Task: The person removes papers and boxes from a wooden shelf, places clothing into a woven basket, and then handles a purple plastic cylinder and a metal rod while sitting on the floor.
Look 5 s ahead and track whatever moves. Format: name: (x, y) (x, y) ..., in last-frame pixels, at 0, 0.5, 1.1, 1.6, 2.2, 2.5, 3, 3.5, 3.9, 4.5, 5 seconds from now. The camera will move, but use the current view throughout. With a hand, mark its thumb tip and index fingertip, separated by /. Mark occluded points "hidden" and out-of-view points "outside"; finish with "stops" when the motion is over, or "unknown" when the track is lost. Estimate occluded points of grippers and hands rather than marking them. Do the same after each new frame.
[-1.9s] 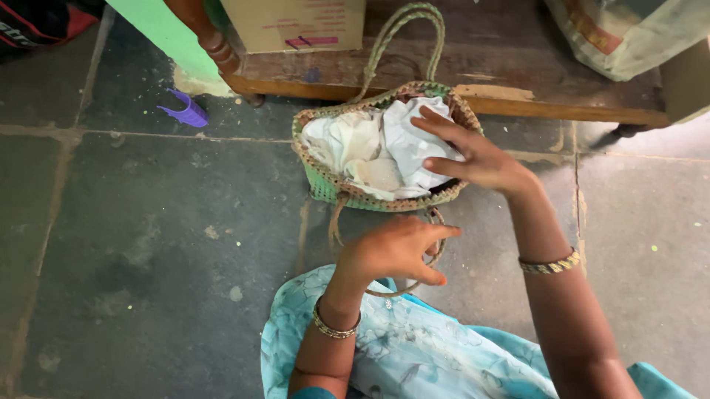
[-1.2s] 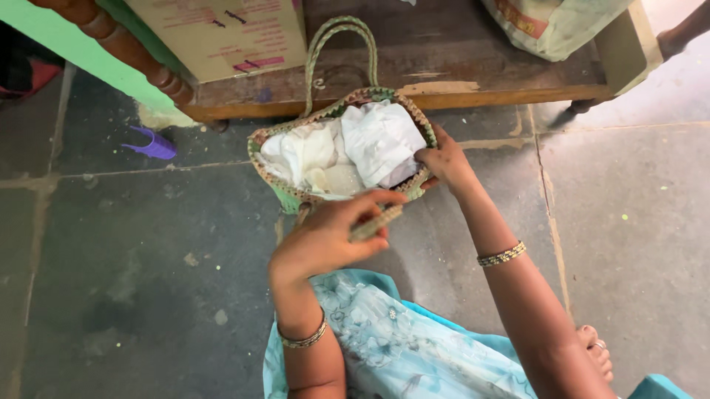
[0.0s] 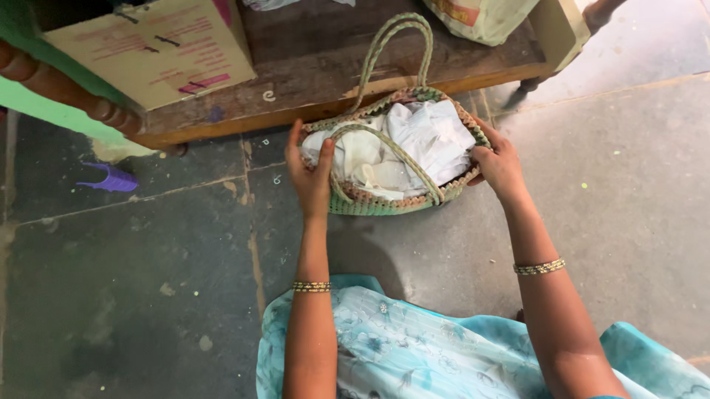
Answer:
green woven basket with white clothes: (394, 155) (426, 96) (452, 117) (418, 94) (404, 67) (398, 82) (394, 85) (388, 89) (380, 98) (400, 142) (400, 142)
left hand: (330, 143)/(305, 121) (354, 103)/(314, 76) (346, 127)/(332, 94) (328, 94)/(306, 62) (389, 78)/(365, 38) (381, 79)/(362, 67) (377, 69)/(344, 49) (367, 69)/(340, 49) (361, 88)/(339, 63) (509, 90)/(501, 18) (458, 122)/(438, 65)
right hand: (477, 152)/(471, 117) (527, 92)/(529, 44) (546, 124)/(545, 82) (508, 98)/(513, 59) (413, 100)/(451, 59) (403, 89)/(435, 36) (397, 112)/(412, 37) (395, 105)/(405, 44) (432, 138)/(404, 95) (600, 17)/outside (578, 32)/(585, 10)

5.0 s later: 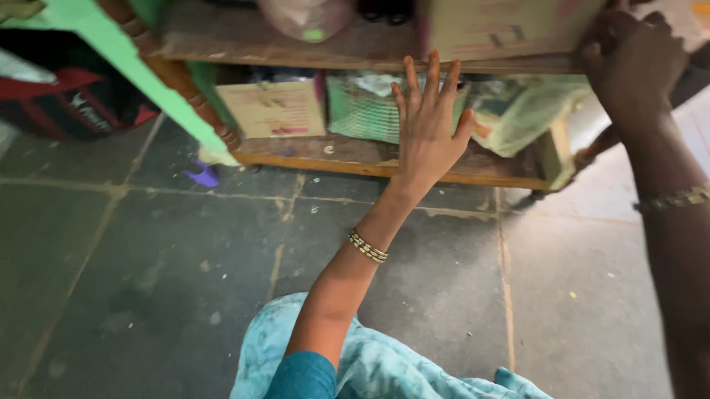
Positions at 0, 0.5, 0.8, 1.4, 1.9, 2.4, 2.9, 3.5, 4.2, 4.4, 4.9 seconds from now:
left hand: (467, 112)/(454, 62) (388, 76)/(352, 34) (382, 27)/outside (403, 45)/(348, 3) (370, 73)/(332, 32) (316, 149)/(280, 107) (356, 111)/(325, 65) (392, 35)/(359, 10) (351, 103)/(309, 48) (317, 108)/(264, 48) (221, 140)/(129, 70)
right hand: (595, 53)/(605, 36) (466, 100)/(476, 84) (426, 90)/(439, 66) (431, 94)/(438, 58) (432, 94)/(439, 59) (435, 97)/(441, 62) (427, 96)/(433, 56) (425, 89)/(427, 57) (392, 112)/(393, 66) (365, 120)/(357, 75) (294, 146)/(272, 98)

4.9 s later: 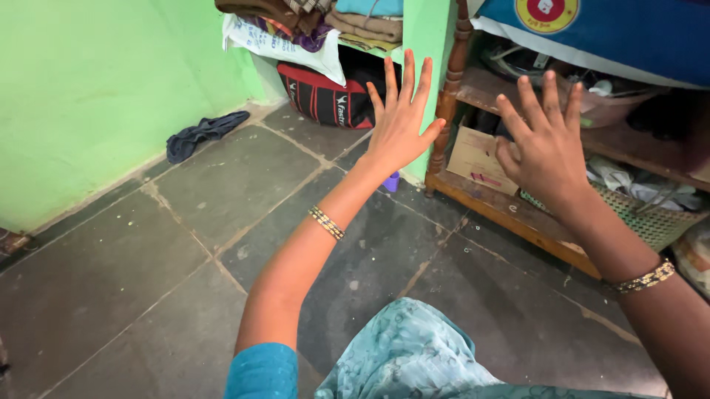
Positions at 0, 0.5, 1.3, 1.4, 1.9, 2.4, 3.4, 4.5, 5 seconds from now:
purple curved plastic piece: (390, 182) (390, 182) (390, 182) (390, 182) (390, 182) (390, 182) (390, 182) (370, 130) (346, 105)
left hand: (442, 122)/(426, 58) (442, 123)/(422, 51) (424, 117)/(399, 46) (412, 117)/(382, 47) (325, 141)/(278, 96) (332, 162)/(297, 132) (360, 208)/(339, 193) (358, 191)/(338, 178) (343, 171)/(347, 174)
right hand: (500, 141)/(503, 101) (493, 120)/(502, 78) (488, 112)/(498, 65) (482, 118)/(490, 72) (395, 141)/(390, 102) (384, 170)/(388, 136) (389, 216)/(402, 191) (391, 177)/(397, 173) (377, 165)/(379, 167)

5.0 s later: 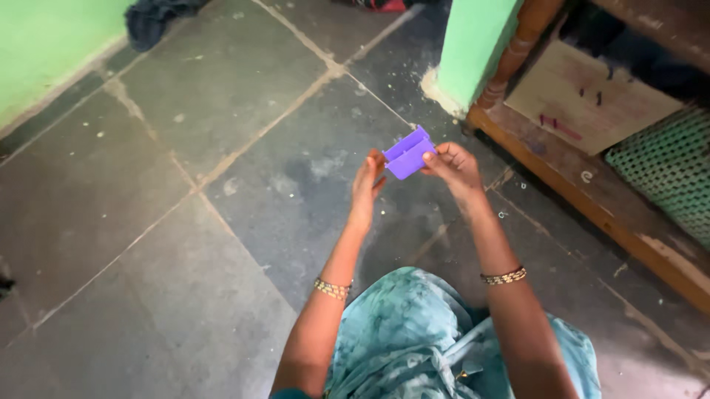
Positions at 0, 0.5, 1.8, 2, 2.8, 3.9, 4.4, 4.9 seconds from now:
purple curved plastic piece: (409, 154) (386, 207) outside outside outside outside outside hidden
left hand: (367, 164)/(371, 155) (359, 231)/(354, 203) unknown
right hand: (427, 156)/(428, 156) (419, 228)/(427, 190) outside outside outside unknown

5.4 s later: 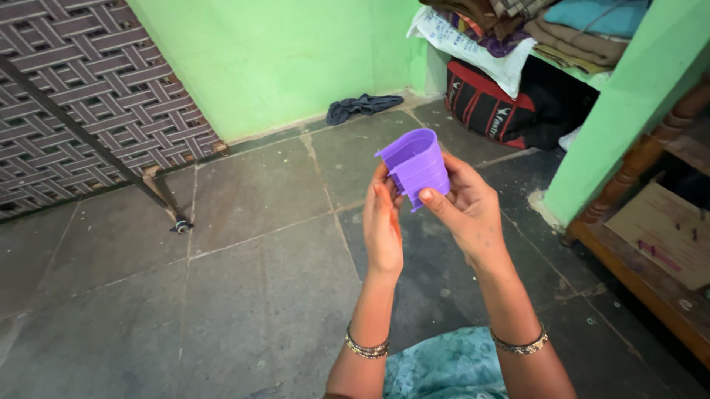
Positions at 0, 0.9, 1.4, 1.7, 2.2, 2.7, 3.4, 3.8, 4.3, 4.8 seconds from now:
purple curved plastic piece: (416, 166) (416, 172) (416, 169) (417, 171) (418, 170) (421, 169) (425, 173) (434, 163) (437, 166) (422, 156)
left hand: (380, 188)/(389, 159) (399, 189)/(394, 174) (398, 184)/(394, 170) (397, 185)/(394, 172) (403, 186)/(394, 155) (418, 185)/(400, 153) (425, 190)/(406, 159) (427, 179)/(417, 153) (425, 181)/(423, 155) (440, 179)/(415, 142)
right hand: (422, 195)/(433, 152) (416, 198)/(427, 161) (415, 194)/(428, 159) (418, 197)/(433, 163) (430, 196)/(443, 172) (444, 186)/(450, 169) (451, 184)/(457, 175) (442, 187)/(454, 160) (446, 183)/(458, 167) (429, 189)/(447, 176)

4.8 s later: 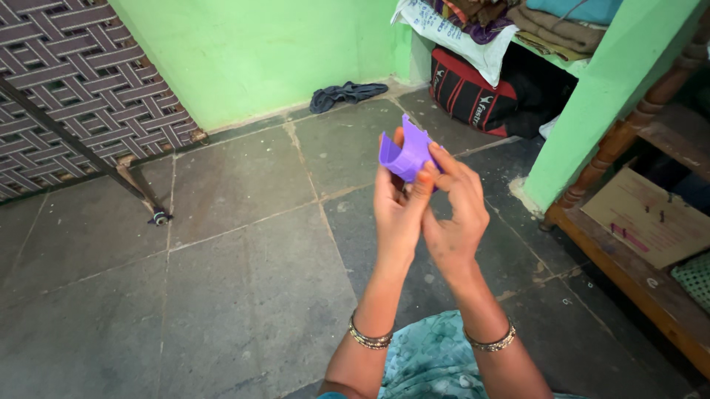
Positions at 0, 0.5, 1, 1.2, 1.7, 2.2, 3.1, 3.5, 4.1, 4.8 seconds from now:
purple curved plastic piece: (407, 151) (422, 156) (428, 155) (436, 150) (440, 151) (447, 146) (473, 165) (470, 165) (437, 166) (312, 197)
left hand: (424, 173)/(400, 136) (405, 168)/(408, 143) (410, 166)/(402, 140) (419, 163)/(406, 138) (458, 156)/(420, 123) (453, 146)/(432, 121) (464, 181)/(444, 126) (491, 209)/(437, 123) (444, 199)/(402, 129) (325, 216)/(266, 168)
right hand: (414, 184)/(432, 170) (414, 191)/(456, 136) (441, 183)/(456, 152) (443, 177)/(448, 161) (447, 183)/(446, 169) (451, 179)/(448, 169) (510, 168)/(490, 152) (508, 164)/(480, 146) (439, 191)/(453, 139) (320, 221)/(317, 170)

